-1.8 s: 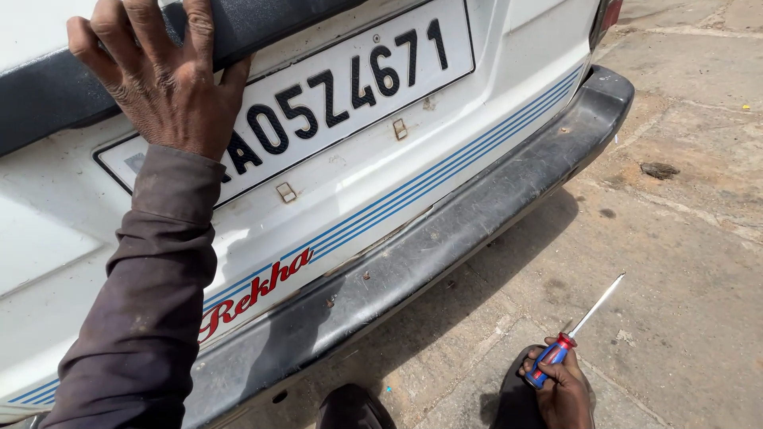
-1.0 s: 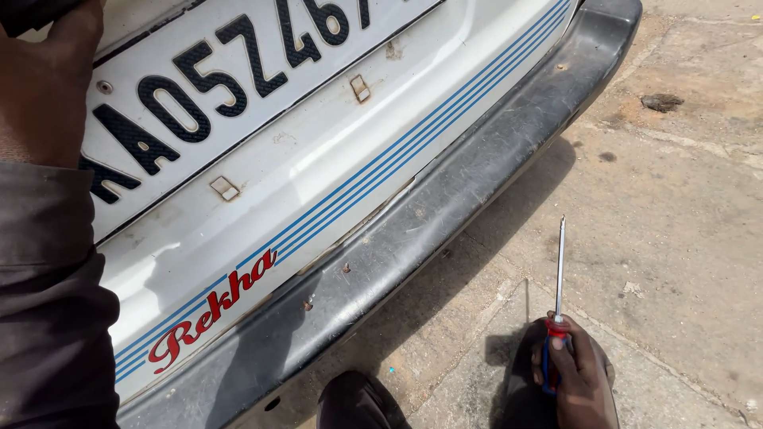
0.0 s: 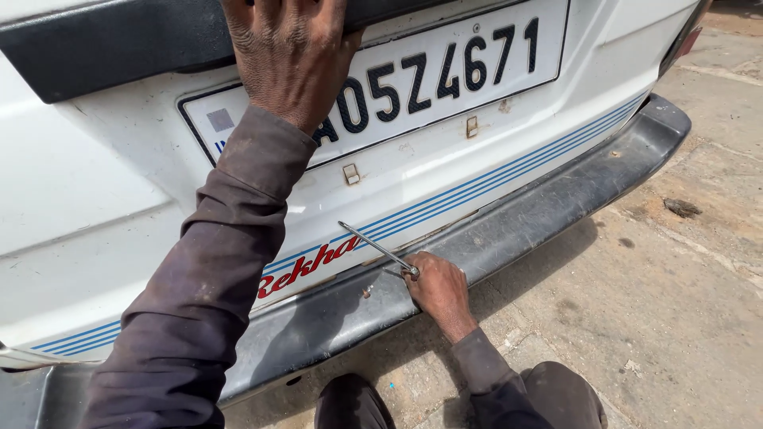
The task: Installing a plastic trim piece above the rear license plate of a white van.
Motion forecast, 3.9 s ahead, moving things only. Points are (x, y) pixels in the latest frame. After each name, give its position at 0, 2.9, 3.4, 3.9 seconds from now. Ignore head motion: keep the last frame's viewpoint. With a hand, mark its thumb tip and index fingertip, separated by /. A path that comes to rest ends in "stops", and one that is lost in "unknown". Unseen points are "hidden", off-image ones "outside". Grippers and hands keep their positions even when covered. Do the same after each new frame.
long black plastic trim piece: (310, 10) hidden (576, 309) (588, 314)

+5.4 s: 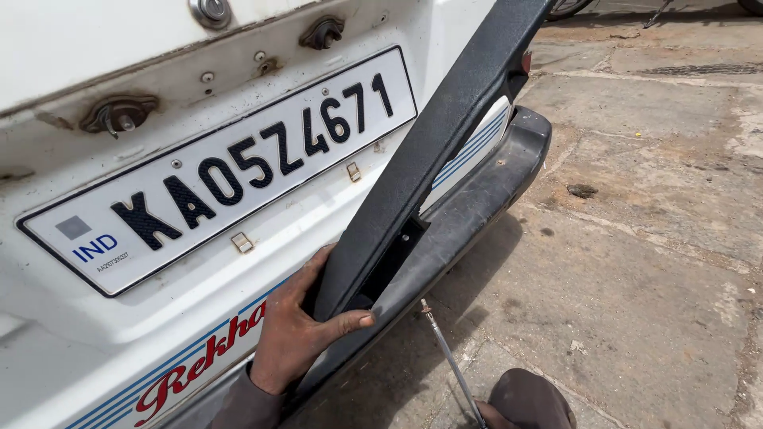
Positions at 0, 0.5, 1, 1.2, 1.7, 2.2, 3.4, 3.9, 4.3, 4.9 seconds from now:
long black plastic trim piece: (372, 250) (365, 267) (371, 277) (369, 292) (320, 244) (192, 105) (155, 82) (150, 74) (164, 69) (159, 62)
red and blue screwdriver: hidden (456, 389) (457, 389) (451, 376) (404, 298) (314, 193) (373, 199) (305, 176) (298, 176) (306, 166)
left hand: (370, 324)/(333, 255) (363, 331)/(326, 264) (352, 334)/(329, 269) (345, 338)/(334, 277) (268, 273)/(286, 241) (159, 126)/(169, 76) (137, 125)/(138, 62) (130, 96)/(117, 37) (125, 93)/(114, 36) (127, 92)/(119, 46)

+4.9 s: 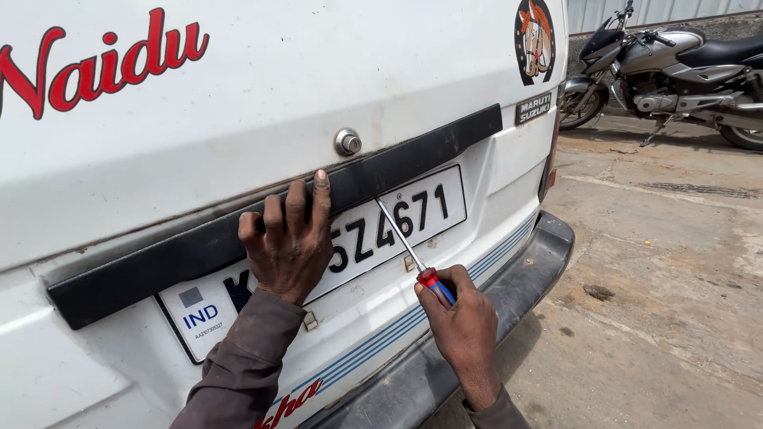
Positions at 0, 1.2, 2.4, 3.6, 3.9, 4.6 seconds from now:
right hand: (419, 287)/(438, 285) (462, 301)/(471, 308) (440, 324)/(463, 311) (454, 317)/(457, 315) (450, 318)/(458, 314) (460, 306)/(448, 314)

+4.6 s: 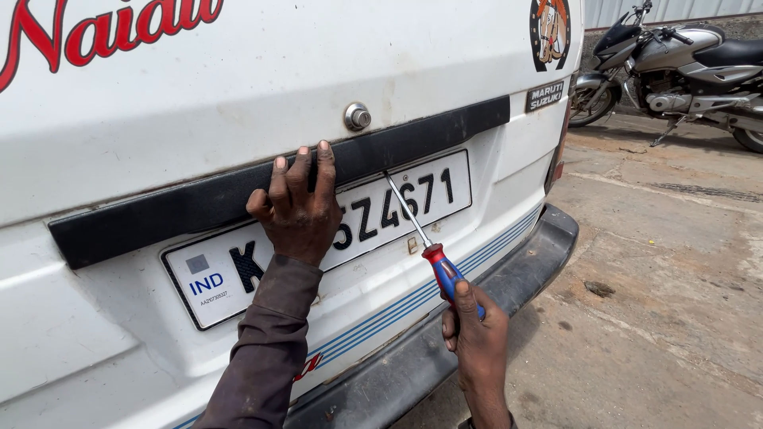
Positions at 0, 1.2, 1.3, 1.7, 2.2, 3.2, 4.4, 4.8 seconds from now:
long black plastic trim piece: (352, 158) (194, 237) stops
red and blue screwdriver: (429, 247) (420, 246) (420, 245) (415, 246) (413, 250) (407, 252) (407, 242) (416, 234)
left hand: (310, 175)/(323, 153) (381, 225)/(374, 201) (391, 206)/(398, 201) (380, 186)/(395, 182) (381, 177)/(390, 172) (380, 175)/(390, 175) (368, 199)/(384, 199) (367, 199)/(381, 198)
right hand: (461, 286)/(448, 295) (451, 263)/(425, 275) (454, 261)/(426, 273) (420, 275)/(435, 261) (426, 270)/(425, 267) (397, 291)/(420, 265) (429, 261)/(429, 258) (437, 261)/(452, 239)

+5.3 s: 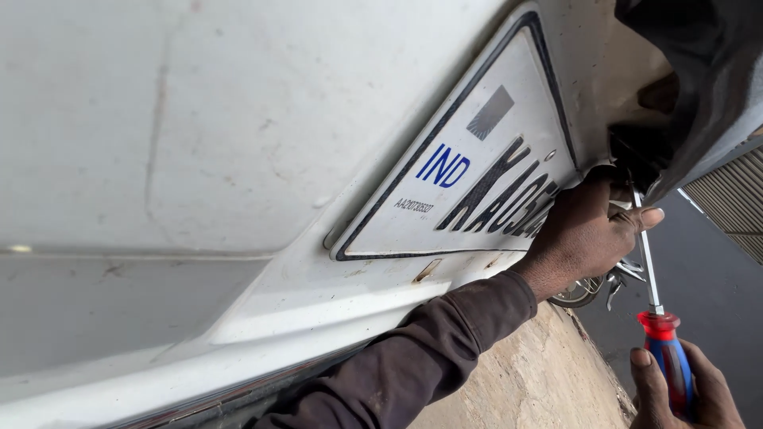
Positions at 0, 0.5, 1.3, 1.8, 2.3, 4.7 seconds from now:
red and blue screwdriver: (657, 313) (666, 317) (668, 326) (693, 318) (681, 313) hidden
left hand: (664, 215)/(618, 191) (675, 215)/(640, 218) (667, 212)/(660, 217) (673, 195)/(661, 202) (684, 202)/(659, 203) unknown
right hand: (638, 350)/(666, 346) (648, 352)/(674, 347) (686, 406)/(653, 391) outside/(749, 375) unknown

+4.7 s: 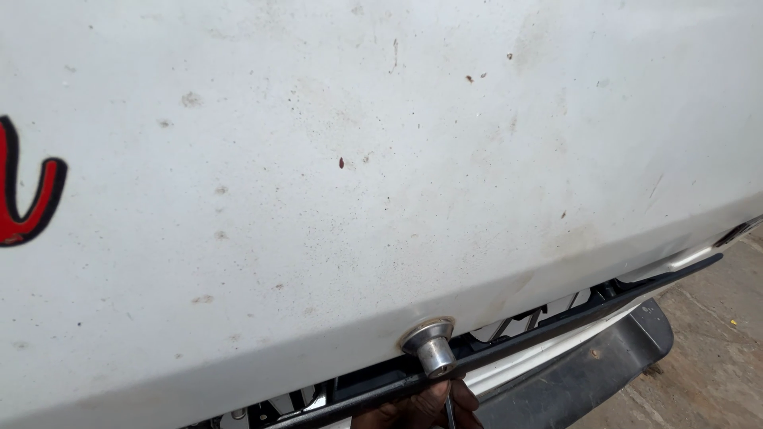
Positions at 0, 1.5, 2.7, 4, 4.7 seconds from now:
long black plastic trim piece: (459, 363) (459, 363) (459, 363) (459, 363) (326, 411)

